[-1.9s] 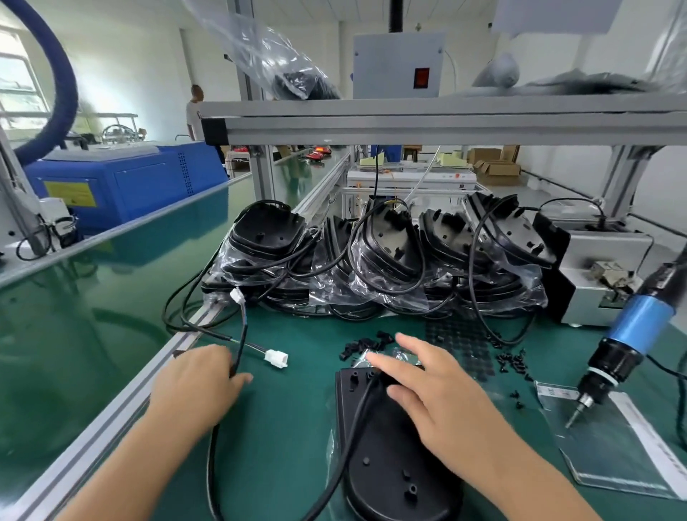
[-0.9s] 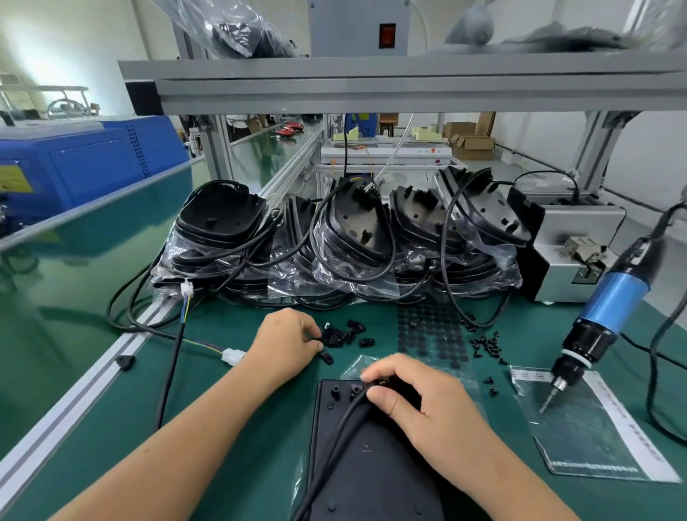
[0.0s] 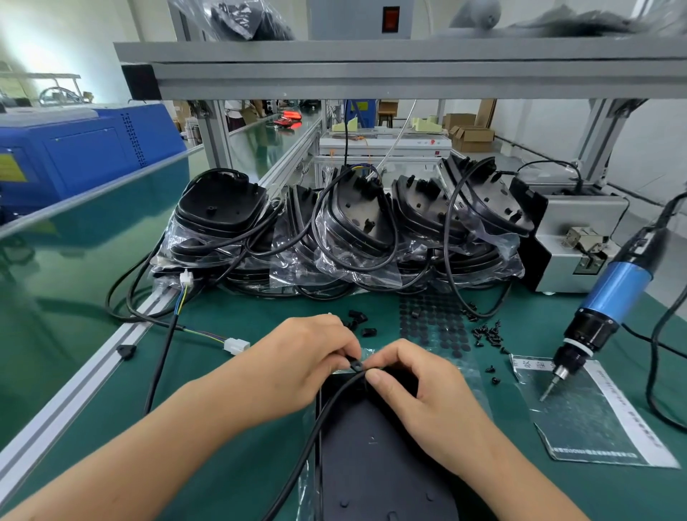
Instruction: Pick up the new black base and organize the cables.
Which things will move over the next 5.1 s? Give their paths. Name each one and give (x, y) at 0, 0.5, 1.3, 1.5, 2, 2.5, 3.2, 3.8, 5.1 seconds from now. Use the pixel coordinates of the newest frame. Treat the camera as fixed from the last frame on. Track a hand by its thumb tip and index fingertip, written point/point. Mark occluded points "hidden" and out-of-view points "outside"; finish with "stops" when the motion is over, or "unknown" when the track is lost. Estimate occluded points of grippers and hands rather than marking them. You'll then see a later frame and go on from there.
small black cable clamp: (357, 365) (359, 368) (359, 372) (364, 380) (358, 382) (356, 387) (359, 395) hidden hidden
blue and black electric screwdriver: (617, 291) (617, 291) (617, 291) (617, 291) (617, 291) (624, 290) (633, 288) (606, 287) (604, 285)
left hand: (343, 355)/(358, 359) (346, 366)/(370, 360) (362, 357)/(345, 374) (370, 360)/(356, 377) (346, 376)/(366, 373) (348, 378)/(355, 382) (457, 334)/(455, 343) (480, 351)/(493, 355) (531, 387)/(533, 384)
right hand: (367, 373)/(363, 372) (368, 373)/(364, 376) (367, 371)/(365, 376) (370, 372)/(363, 374) (367, 373)/(365, 380) (362, 377)/(353, 380) (634, 282)/(614, 285) (622, 295)/(621, 300) (609, 256)/(586, 267)

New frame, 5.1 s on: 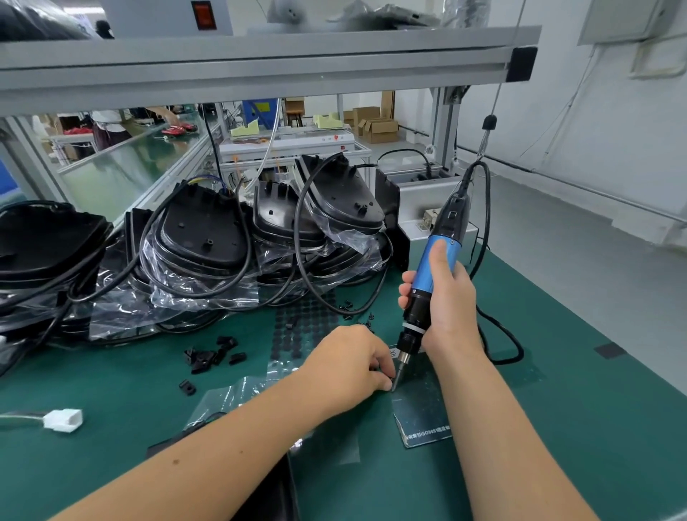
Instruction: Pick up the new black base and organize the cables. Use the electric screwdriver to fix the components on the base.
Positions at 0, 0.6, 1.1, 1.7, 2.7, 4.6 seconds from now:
blue and black electric screwdriver: (435, 266) (481, 252) (480, 254) (482, 255) (498, 256) hidden
left hand: (394, 377)/(396, 372) (349, 364)/(354, 359) (348, 372)/(350, 367) (351, 360)/(357, 367) (346, 360)/(346, 338) (354, 365)/(355, 370)
right hand: (435, 238)/(424, 251) (483, 225)/(463, 229) (481, 229)/(460, 225) (482, 230)/(465, 237) (489, 235)/(471, 248) unknown

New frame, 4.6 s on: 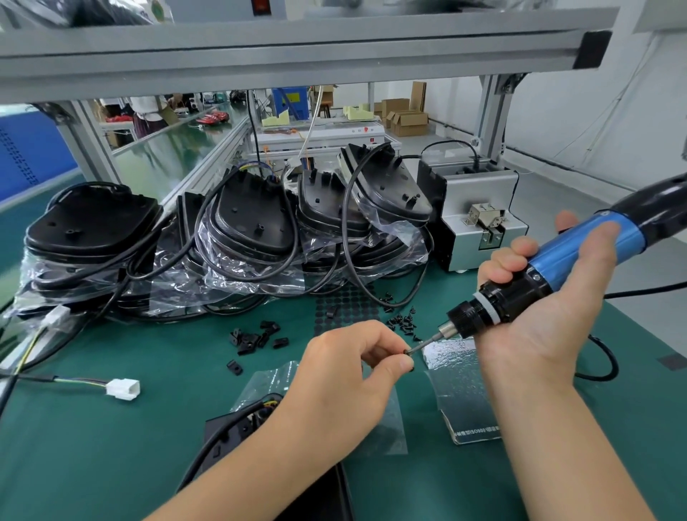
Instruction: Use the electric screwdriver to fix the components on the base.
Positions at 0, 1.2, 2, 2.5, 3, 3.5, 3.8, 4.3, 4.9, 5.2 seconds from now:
blue and black electric screwdriver: hidden hidden (231, 265) (223, 269) (238, 267) (223, 266) (187, 274) (203, 267) (215, 259) (262, 233)
small black screw: (409, 352) hidden (236, 417) (236, 419) (241, 419) (234, 421) (229, 425) (242, 423) stops
left hand: (410, 357)/(412, 362) (246, 405)/(239, 416) (244, 407)/(244, 411) (240, 411)/(242, 413) (249, 409)/(238, 417) (240, 411)/(238, 416) (249, 408)/(224, 421) (249, 408)/(218, 425) (244, 409)/(235, 416) (250, 415)/(241, 416)

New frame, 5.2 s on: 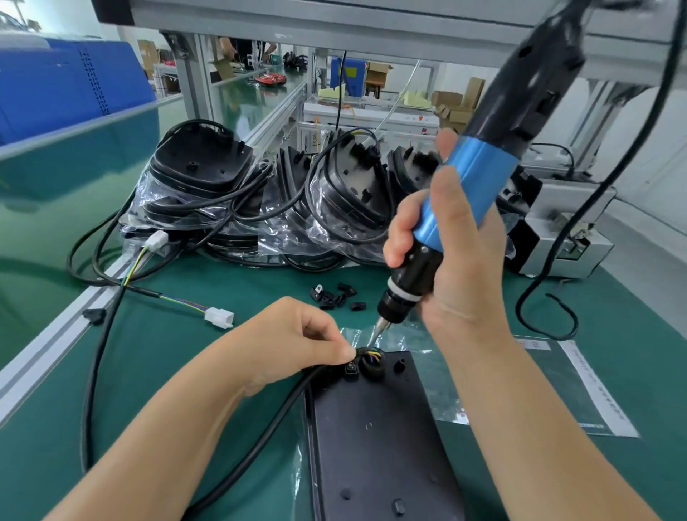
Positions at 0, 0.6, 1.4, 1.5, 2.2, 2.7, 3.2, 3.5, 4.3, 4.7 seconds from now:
blue and black electric screwdriver: (465, 193) (628, 255) (611, 286) stops
clear sheet of black adhesive pads: (429, 360) (429, 360) (429, 360) (442, 347) (441, 333) (443, 336) (445, 335) (447, 336) (449, 325) (439, 332)
small round black pad: hidden hidden hidden hidden hidden hidden (440, 315) (440, 315) (417, 397) (412, 398)
left hand: (358, 360)/(344, 361) (353, 359)/(346, 357) (433, 316)/(430, 304) (446, 337)/(439, 297) (443, 336)/(437, 304) (437, 329)/(429, 314) (438, 330)/(430, 317) (439, 331)/(429, 318) (447, 309)/(436, 279) (423, 316)/(417, 295)
right hand: (428, 171)/(413, 177) (604, 230)/(593, 244) (469, 317)/(459, 310) (447, 324)/(440, 316) (435, 319)/(437, 308) (438, 310)/(435, 311) (440, 312)/(440, 310) (441, 309)/(439, 304) (407, 394)/(418, 409) (412, 392)/(414, 408)

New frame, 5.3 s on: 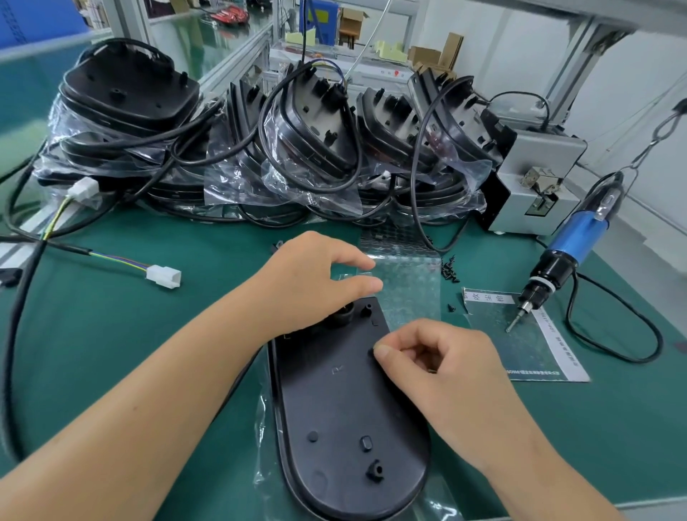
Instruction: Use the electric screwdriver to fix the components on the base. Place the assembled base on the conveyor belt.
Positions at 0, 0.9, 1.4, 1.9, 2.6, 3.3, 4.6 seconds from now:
black plastic base with cable: (349, 397) (346, 398) (347, 397) (352, 407) (338, 399) (351, 416) (319, 373)
small black cable clamp: hidden hidden (314, 312) (317, 312) (320, 313) hidden (286, 309)
left hand: (383, 282)/(380, 262) (379, 280)/(379, 269) (350, 253)/(362, 254) (229, 282)/(243, 281) (66, 282)/(75, 255) (440, 431)/(451, 359) (273, 315)/(262, 292)
right hand: (373, 352)/(373, 363) (361, 342)/(382, 332) (374, 343)/(383, 333) (160, 451)/(157, 388) (131, 442)/(157, 424) (380, 311)/(376, 304) (358, 323)/(377, 355)

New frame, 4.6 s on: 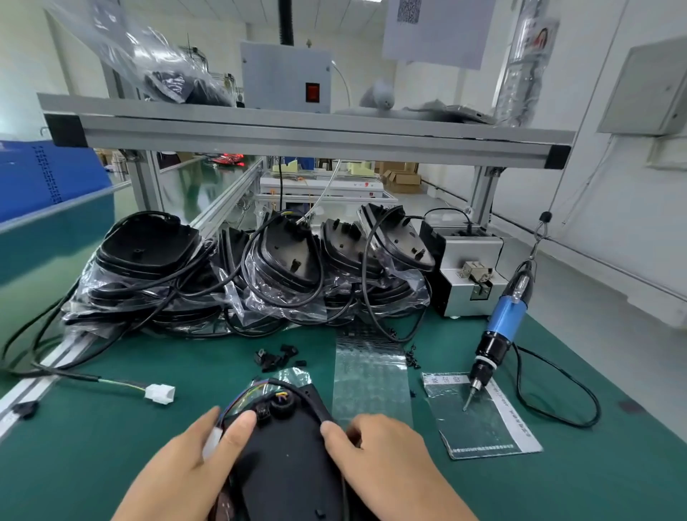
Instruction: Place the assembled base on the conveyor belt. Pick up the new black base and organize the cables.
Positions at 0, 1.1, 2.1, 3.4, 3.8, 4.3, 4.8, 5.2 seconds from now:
black plastic base with cable: (288, 467) (38, 474) hidden hidden hidden hidden hidden hidden
small black cable clamp: (263, 411) (12, 403) hidden hidden hidden hidden hidden hidden
black plastic base with cable: (148, 243) (148, 243) (148, 243) (148, 243) (148, 243) (154, 245) (145, 238) (207, 334)
left hand: (246, 416)/(243, 398) (42, 458)/outside unknown
right hand: (322, 417)/(346, 447) (142, 379)/(152, 411) unknown

